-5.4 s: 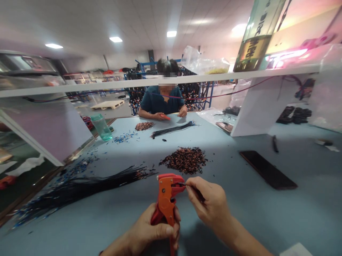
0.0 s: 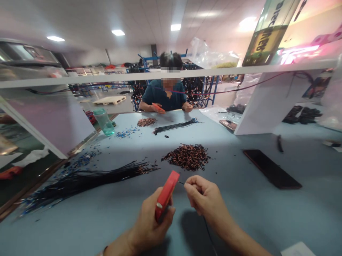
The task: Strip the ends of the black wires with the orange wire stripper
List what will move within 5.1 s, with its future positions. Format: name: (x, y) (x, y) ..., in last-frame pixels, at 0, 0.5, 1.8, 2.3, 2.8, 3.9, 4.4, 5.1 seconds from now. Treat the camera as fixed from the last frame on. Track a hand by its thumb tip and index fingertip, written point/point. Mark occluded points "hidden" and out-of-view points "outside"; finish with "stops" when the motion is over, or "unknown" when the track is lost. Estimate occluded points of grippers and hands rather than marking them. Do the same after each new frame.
orange and red wire stripper: (166, 197) (179, 213) (180, 208) (178, 205) (172, 194) (164, 190) (152, 187) (125, 170)
single black wire: (191, 190) hidden hidden hidden hidden (191, 183) (193, 180) (180, 194)
left hand: (173, 208)/(173, 203) (174, 213)/(177, 204) (171, 209)/(174, 205) (176, 210)/(171, 212) (170, 201)/(168, 201) (166, 214)/(174, 204) (151, 208)/(166, 195) (131, 173)/(136, 169)
right hand: (185, 183)/(187, 191) (181, 204)/(183, 204) (178, 204)/(185, 207) (182, 206)/(185, 208) (179, 195)/(181, 199) (185, 182)/(187, 188) (187, 179)/(187, 183) (184, 192)/(177, 196)

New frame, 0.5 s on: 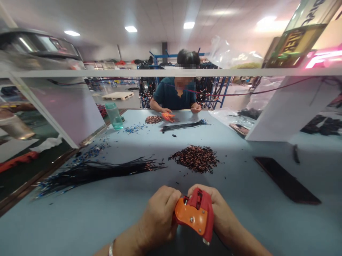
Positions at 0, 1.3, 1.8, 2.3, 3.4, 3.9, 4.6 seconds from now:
orange and red wire stripper: (187, 213) (187, 208) (186, 205) (179, 193) (173, 189) (163, 184) (135, 165)
single black wire: hidden hidden hidden hidden (200, 184) (201, 181) (187, 194)
left hand: (181, 212)/(185, 204) (178, 208)/(181, 204) (184, 210)/(178, 211) (177, 200)/(175, 200) (175, 213)/(183, 203) (162, 205)/(176, 194) (140, 168)/(145, 164)
right hand: (190, 204)/(191, 205) (187, 204)/(194, 208) (191, 206)/(194, 209) (188, 195)/(189, 199) (194, 182)/(195, 188) (195, 179)/(195, 183) (191, 193)/(184, 195)

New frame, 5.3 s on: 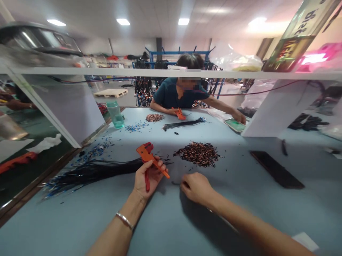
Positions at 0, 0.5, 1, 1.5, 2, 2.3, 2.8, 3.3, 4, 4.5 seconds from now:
orange and red wire stripper: (149, 159) (153, 157) (153, 157) (152, 157) (157, 158) (177, 173) (184, 181) (184, 180) (185, 182) (185, 183)
single black wire: (181, 184) (199, 172) (198, 167) (182, 174) (202, 163) (210, 171) (215, 173) (212, 175) (210, 174) (212, 177)
left hand: (154, 161)/(158, 159) (158, 162)/(163, 159) (159, 161)/(163, 158) (158, 161)/(162, 159) (163, 164)/(168, 161) (179, 182)/(187, 181) (187, 199)/(193, 195) (187, 200)/(193, 195) (188, 200)/(194, 195) (188, 204)/(194, 199)
right hand: (187, 184)/(186, 189) (203, 176)/(201, 178) (199, 171)/(198, 175) (188, 171)/(186, 173) (200, 164)/(200, 169) (204, 169)/(202, 172) (209, 170)/(209, 177) (207, 173)/(202, 176) (209, 171)/(204, 175) (208, 173)/(204, 179)

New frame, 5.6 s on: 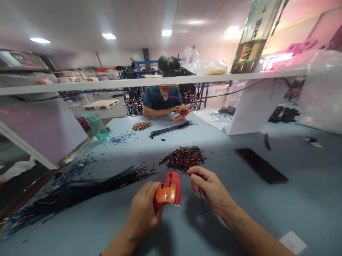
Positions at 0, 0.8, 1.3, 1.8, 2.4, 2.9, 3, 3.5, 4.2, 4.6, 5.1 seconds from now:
orange and red wire stripper: (166, 193) (160, 193) (165, 199) stops
single black wire: (199, 189) (198, 187) stops
left hand: (162, 199)/(163, 186) (171, 211)/(173, 204) (172, 226)/(178, 210) (174, 232)/(181, 217) (177, 226)/(177, 225) (178, 224)/(173, 227) stops
right hand: (189, 176)/(187, 176) (190, 175)/(189, 176) (189, 182)/(189, 187) (189, 185)/(185, 187) stops

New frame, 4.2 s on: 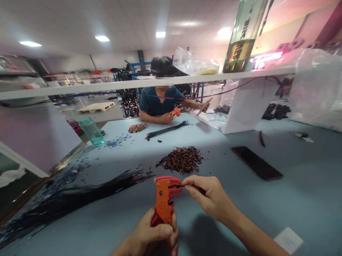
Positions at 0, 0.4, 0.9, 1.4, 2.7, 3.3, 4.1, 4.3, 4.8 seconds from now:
orange and red wire stripper: (164, 205) (164, 205) (163, 205) (164, 205) (159, 197) (163, 201) (158, 204) (157, 206) (175, 221)
single black wire: (192, 186) (193, 187) (193, 186) (193, 187) (191, 181) (193, 181) (185, 194) (186, 199) hidden
left hand: (174, 229)/(172, 229) (175, 228)/(172, 231) (174, 228)/(171, 229) (176, 226)/(170, 226) (165, 211)/(170, 210) (169, 222)/(174, 216) (172, 222)/(174, 215) (172, 220)/(173, 213) (165, 217)/(170, 205)
right hand: (186, 185)/(181, 190) (186, 185)/(182, 190) (187, 186)/(182, 191) (186, 185)/(182, 192) (186, 181)/(182, 183) (189, 179)/(190, 187) (179, 193)/(182, 202) (179, 198)/(181, 208) (172, 210)/(180, 212)

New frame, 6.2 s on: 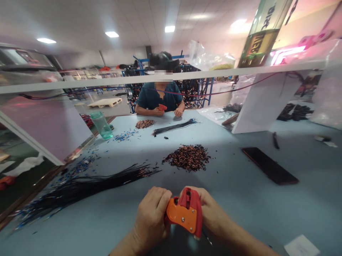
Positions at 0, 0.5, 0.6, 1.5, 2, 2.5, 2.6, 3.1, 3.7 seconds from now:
orange and red wire stripper: (182, 213) (181, 212) (181, 211) (152, 181) (163, 190) (171, 199) stops
single black wire: (206, 235) (206, 237) (206, 237) (195, 182) (194, 186) (198, 181) (198, 182) (198, 183) (198, 185)
left hand: (170, 209)/(175, 200) (170, 207)/(174, 204) (170, 206)/(174, 206) (166, 191)/(163, 194) (163, 200)/(173, 200) (172, 220)/(182, 219) stops
right hand: (179, 207)/(186, 208) (175, 208)/(183, 211) (175, 208)/(182, 211) (190, 182)/(190, 188) (189, 186)/(185, 190) (192, 180)/(189, 185) (191, 180)/(189, 186) stops

